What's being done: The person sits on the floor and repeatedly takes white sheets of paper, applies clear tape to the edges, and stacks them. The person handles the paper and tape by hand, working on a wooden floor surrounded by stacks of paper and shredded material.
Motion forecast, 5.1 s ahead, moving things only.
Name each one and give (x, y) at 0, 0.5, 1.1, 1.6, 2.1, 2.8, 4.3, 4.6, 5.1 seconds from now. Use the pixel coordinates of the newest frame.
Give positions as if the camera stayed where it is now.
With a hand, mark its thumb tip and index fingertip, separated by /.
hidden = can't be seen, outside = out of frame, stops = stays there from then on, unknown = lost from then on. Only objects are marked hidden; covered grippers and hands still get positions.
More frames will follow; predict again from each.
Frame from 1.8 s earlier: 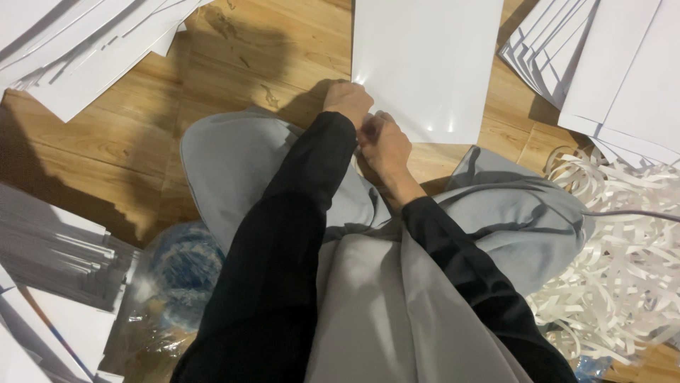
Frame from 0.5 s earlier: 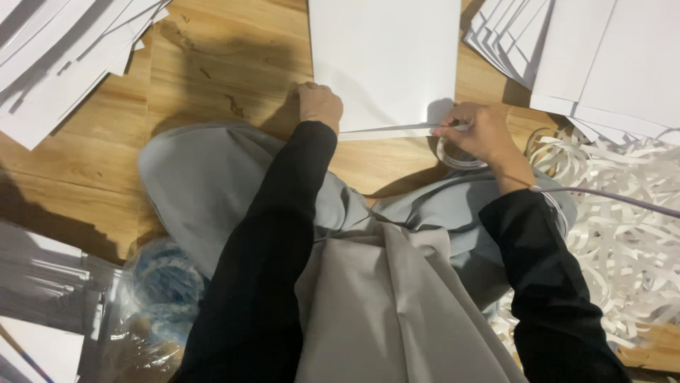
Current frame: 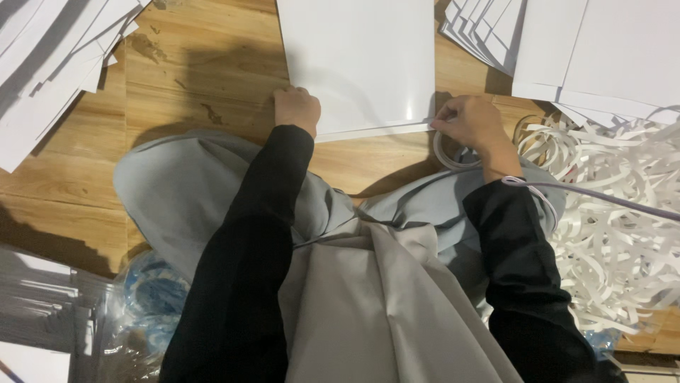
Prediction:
white tape roll: (457, 150) (456, 152) (454, 152) (452, 149) (479, 141) (456, 157) hidden (449, 146) (393, 167)
folded white paper sheet: (359, 62) (359, 65) (359, 66) (357, 51) (355, 49) outside outside stops
folded white paper sheet: (603, 51) (603, 51) (603, 51) (603, 51) (603, 51) (603, 51) outside outside (353, 26)
left hand: (299, 119)/(303, 116) (298, 120)/(303, 116) (299, 119)/(303, 115) (414, 150)/(426, 129) (411, 148)/(412, 137) (339, 109)/(278, 95) (529, 15)/(484, 23) (329, 40)/(318, 9) (325, 92)/(304, 55)
right hand: (434, 125)/(439, 122) (436, 124)/(441, 122) (436, 122)/(443, 121) (440, 117)/(442, 116) (440, 118)/(438, 122) (463, 80)/(482, 81) (464, 112)/(472, 106) (499, 103)/(475, 96) (385, 153)/(383, 148)

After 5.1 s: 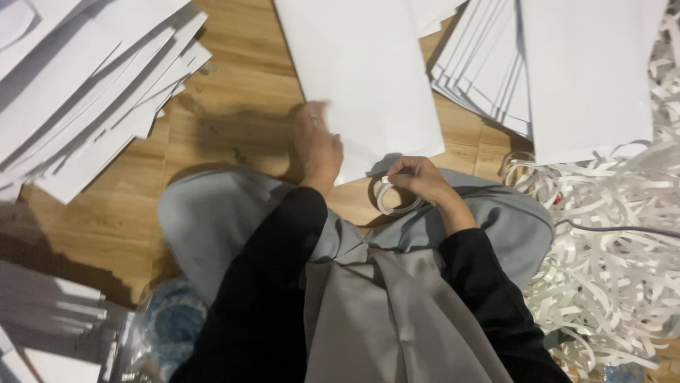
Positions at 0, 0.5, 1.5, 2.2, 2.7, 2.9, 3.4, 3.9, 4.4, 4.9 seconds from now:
white tape roll: (397, 195) (355, 204) (353, 205) (458, 153) (466, 165) (465, 167) (463, 168) (483, 164) (445, 178) (487, 151)
folded white paper sheet: (361, 80) (364, 90) (367, 103) (364, 99) (363, 101) (363, 102) (362, 96) (357, 87) (356, 70) (345, 16)
folded white paper sheet: (588, 74) (588, 74) (588, 74) (588, 74) (588, 74) (588, 74) (588, 74) (588, 74) (588, 74) (589, 42)
left hand: (337, 134)/(320, 105) (332, 168)/(334, 159) (332, 161)/(333, 153) (332, 153)/(329, 151) (328, 155)/(326, 153) (329, 154)/(327, 152) (372, 151)/(369, 147) (423, 174)/(427, 157) (389, 152)/(380, 115) (338, 114)/(325, 95)
right hand: (390, 182)/(388, 179) (335, 181)/(339, 173) (341, 182)/(343, 175) (439, 152)/(443, 146) (441, 147)/(447, 143) (442, 145)/(446, 143) (446, 144)/(448, 143) (451, 145)/(446, 142) (430, 119)/(443, 134) (513, 96)/(541, 93)

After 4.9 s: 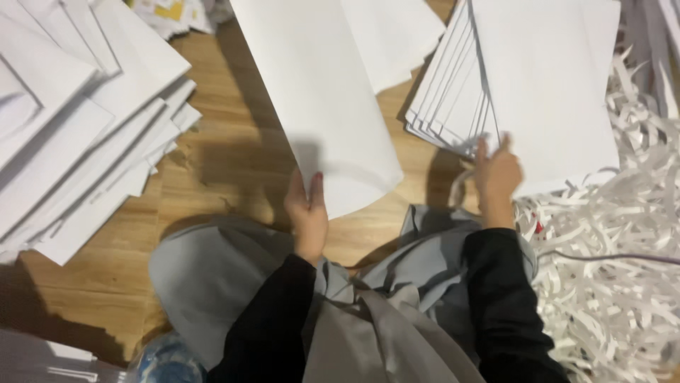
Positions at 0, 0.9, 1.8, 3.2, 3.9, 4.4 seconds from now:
white tape roll: (465, 191) (370, 246) (372, 249) (367, 260) (392, 243) (385, 236)
folded white paper sheet: (317, 96) (239, 91) (239, 91) hidden hidden hidden
folded white paper sheet: (544, 90) (333, 131) (279, 144) (291, 152) (292, 148) (289, 127)
left hand: (319, 174)/(306, 158) (332, 201)/(340, 164) (292, 181)/(274, 161) (351, 244)/(349, 240) (296, 210)/(296, 194) (304, 212)/(302, 186)
right hand: (482, 142)/(508, 137) (357, 206)/(367, 204) (385, 215)/(375, 215) (364, 240)/(361, 241) (395, 224)/(396, 227) (381, 212)/(382, 215)

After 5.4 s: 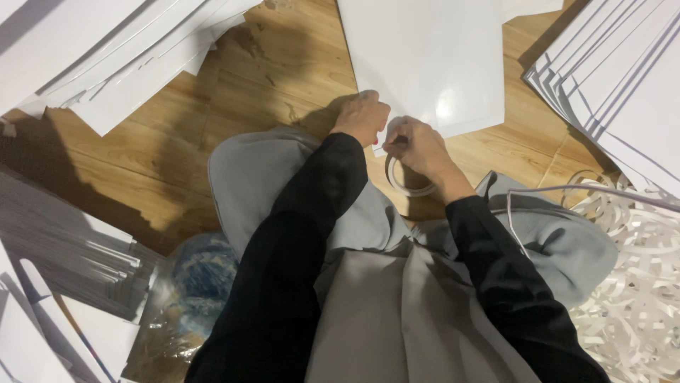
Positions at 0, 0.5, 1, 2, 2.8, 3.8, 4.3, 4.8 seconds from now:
white tape roll: (410, 172) (410, 173) (399, 183) (517, 161) (530, 154) (522, 158) (520, 158) (510, 160)
folded white paper sheet: (425, 66) (428, 67) (419, 70) (421, 62) (422, 65) (420, 62) (420, 62) (417, 54)
left hand: (371, 133)/(377, 130) (376, 139)/(381, 121) (370, 124)/(367, 121) (375, 122)/(365, 124) (372, 122)/(364, 124) (366, 130)/(364, 125) (368, 127)/(365, 124) (363, 126)/(361, 120)
right hand: (387, 150)/(388, 144) (385, 148)/(386, 142) (386, 166)/(386, 145) (488, 146)/(491, 139) (503, 135)/(506, 128) (500, 133)/(503, 132) (502, 133)/(503, 131) (487, 131)/(494, 131)

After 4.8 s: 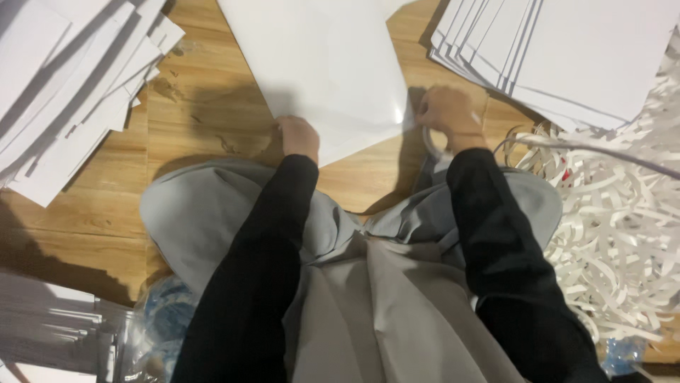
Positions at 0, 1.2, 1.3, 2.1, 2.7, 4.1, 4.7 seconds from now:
white tape roll: (442, 138) (471, 129) (481, 131) (413, 190) (505, 123) (379, 194) (355, 197)
folded white paper sheet: (319, 66) (316, 67) (318, 66) (312, 43) outside outside hidden
folded white paper sheet: (590, 55) (590, 55) (590, 55) (590, 55) (606, 40) (357, 48) (362, 74)
left hand: (301, 142)/(299, 137) (385, 159)/(397, 143) (385, 161)/(400, 139) (299, 125)/(275, 126) outside (322, 107)/(293, 90) (322, 154)/(326, 144)
right hand: (413, 118)/(421, 116) (425, 122)/(425, 118) (437, 114)/(443, 112) (419, 132)/(417, 121) (521, 75)/(566, 79) (377, 163)/(376, 162) (330, 178)/(333, 172)

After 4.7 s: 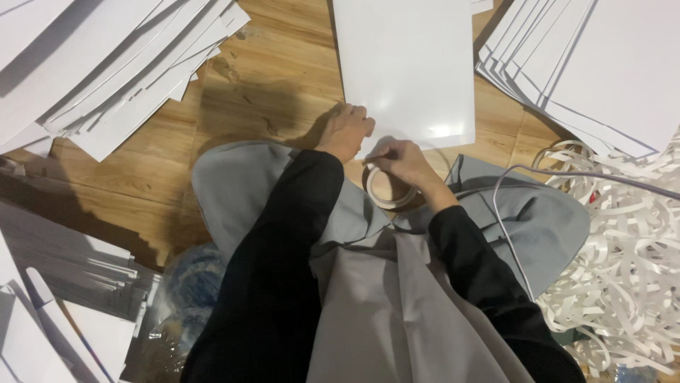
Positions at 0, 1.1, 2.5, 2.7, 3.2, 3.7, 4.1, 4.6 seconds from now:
white tape roll: (390, 185) (379, 179) (419, 163) (455, 156) (495, 159) (506, 154) (503, 154) (496, 160)
left hand: (357, 144)/(364, 135) (356, 141)/(366, 134) (366, 121)/(365, 122) stops
right hand: (369, 164)/(371, 159) (366, 151)/(371, 143) (380, 148)/(401, 139) (430, 144)/(438, 141) (472, 143)/(477, 136) (481, 138)/(484, 133) (482, 130)/(488, 127) (481, 130)/(481, 128)

